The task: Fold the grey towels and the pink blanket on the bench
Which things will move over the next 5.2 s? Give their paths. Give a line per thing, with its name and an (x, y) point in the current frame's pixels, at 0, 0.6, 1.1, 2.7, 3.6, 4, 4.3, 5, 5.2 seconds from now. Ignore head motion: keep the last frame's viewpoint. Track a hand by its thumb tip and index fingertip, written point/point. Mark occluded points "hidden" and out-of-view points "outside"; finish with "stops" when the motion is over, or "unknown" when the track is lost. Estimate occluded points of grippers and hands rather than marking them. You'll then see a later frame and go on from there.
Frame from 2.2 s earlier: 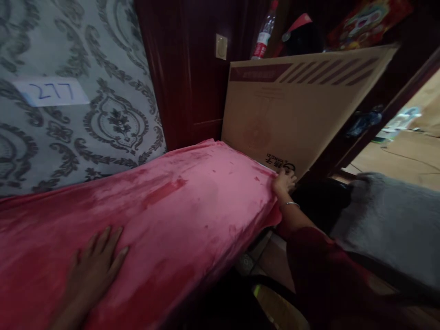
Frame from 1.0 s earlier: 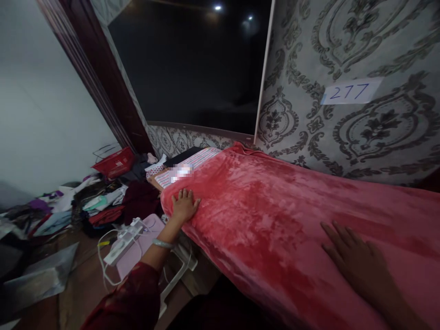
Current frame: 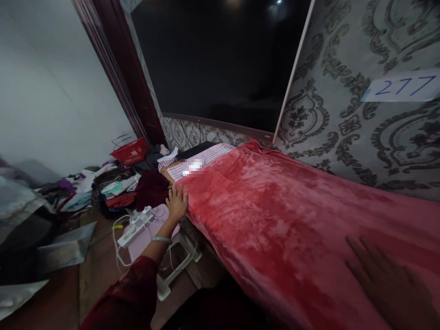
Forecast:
left hand: (187, 193)/(183, 185) (235, 196)/(236, 180) (227, 164)/(222, 160) (262, 180)/(265, 170) unknown

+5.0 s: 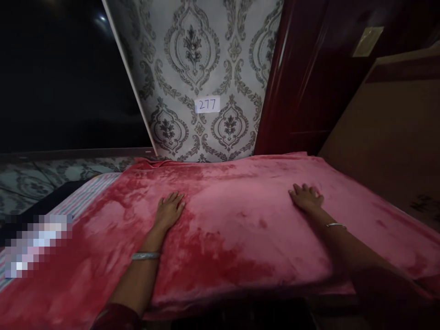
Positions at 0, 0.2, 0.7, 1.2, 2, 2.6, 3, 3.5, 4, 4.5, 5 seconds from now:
left hand: (182, 202)/(182, 195) (196, 206)/(197, 195) (172, 191)/(167, 186) (177, 199)/(173, 192) (177, 197)/(173, 191) (205, 207)/(207, 195) (178, 190)/(169, 184) (156, 215)/(151, 205) (180, 247)/(179, 229) (172, 247)/(174, 236) (171, 244)/(170, 228)
right hand: (287, 187)/(288, 184) (249, 195)/(246, 185) (223, 210)/(218, 199) (223, 210)/(218, 199) (238, 188)/(237, 181) (266, 188)/(267, 183) (266, 188)/(267, 183) (267, 189)/(269, 184) (237, 219)/(231, 205) (215, 234)/(207, 218) (221, 210)/(218, 198)

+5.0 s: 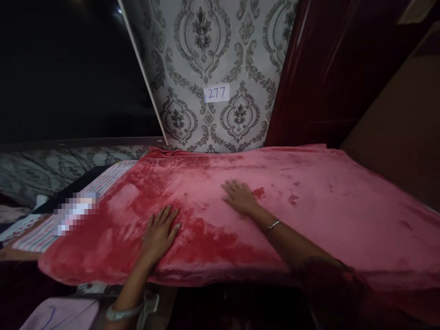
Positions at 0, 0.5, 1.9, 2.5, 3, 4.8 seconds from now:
pink fleece blanket: (241, 211) (241, 211) (241, 211) (241, 211) (241, 211) (237, 220)
left hand: (177, 224)/(177, 211) (218, 205)/(221, 192) (179, 185)/(179, 183) (168, 182)/(162, 178) (154, 192)/(150, 189) (85, 286)/(92, 278)
right hand: (225, 199)/(223, 187) (229, 200)/(224, 188) (209, 204)/(205, 193) (210, 204)/(205, 193) (211, 204)/(207, 194) (219, 220)/(212, 209)

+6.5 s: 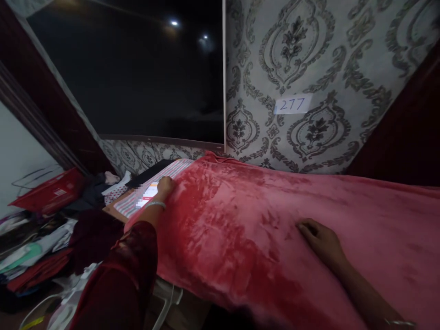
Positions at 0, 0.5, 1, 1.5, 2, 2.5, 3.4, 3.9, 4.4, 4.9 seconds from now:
pink fleece blanket: (302, 238) (303, 239) (309, 248) (320, 262) (312, 261) (311, 268) (401, 252) (365, 208) (308, 248) (301, 240)
right hand: (301, 226)/(297, 228) (300, 224)/(296, 226) (300, 224)/(295, 225) (294, 225)/(293, 216) (261, 228)/(271, 201) (306, 218)/(301, 223) unknown

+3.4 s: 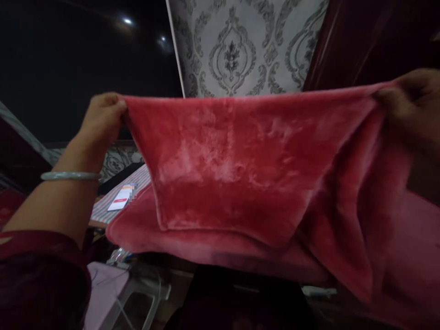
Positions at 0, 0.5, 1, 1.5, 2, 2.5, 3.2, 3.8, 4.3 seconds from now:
pink fleece blanket: (282, 188) (270, 168) (259, 210) (255, 206) (255, 208) (270, 211) (256, 208) (246, 205) (246, 205)
left hand: (129, 109)/(134, 111) (99, 69)/(104, 67) (174, 157)/(171, 157) (180, 166)/(180, 166) (166, 191)/(163, 192) (164, 206)/(158, 209) (156, 213)/(152, 207) (155, 214)/(153, 207) (152, 217)/(154, 210)

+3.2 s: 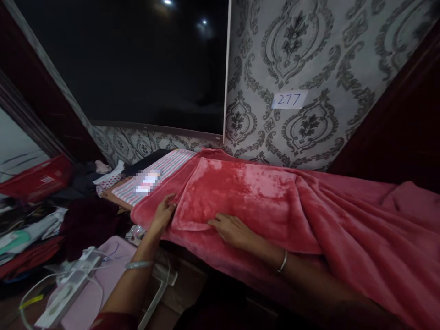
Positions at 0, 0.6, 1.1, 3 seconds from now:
pink fleece blanket: (296, 225) (286, 219) (284, 218) (302, 230)
right hand: (218, 229)/(209, 229) (210, 172)/(205, 170) (205, 212)/(198, 211) (307, 241)/(299, 223)

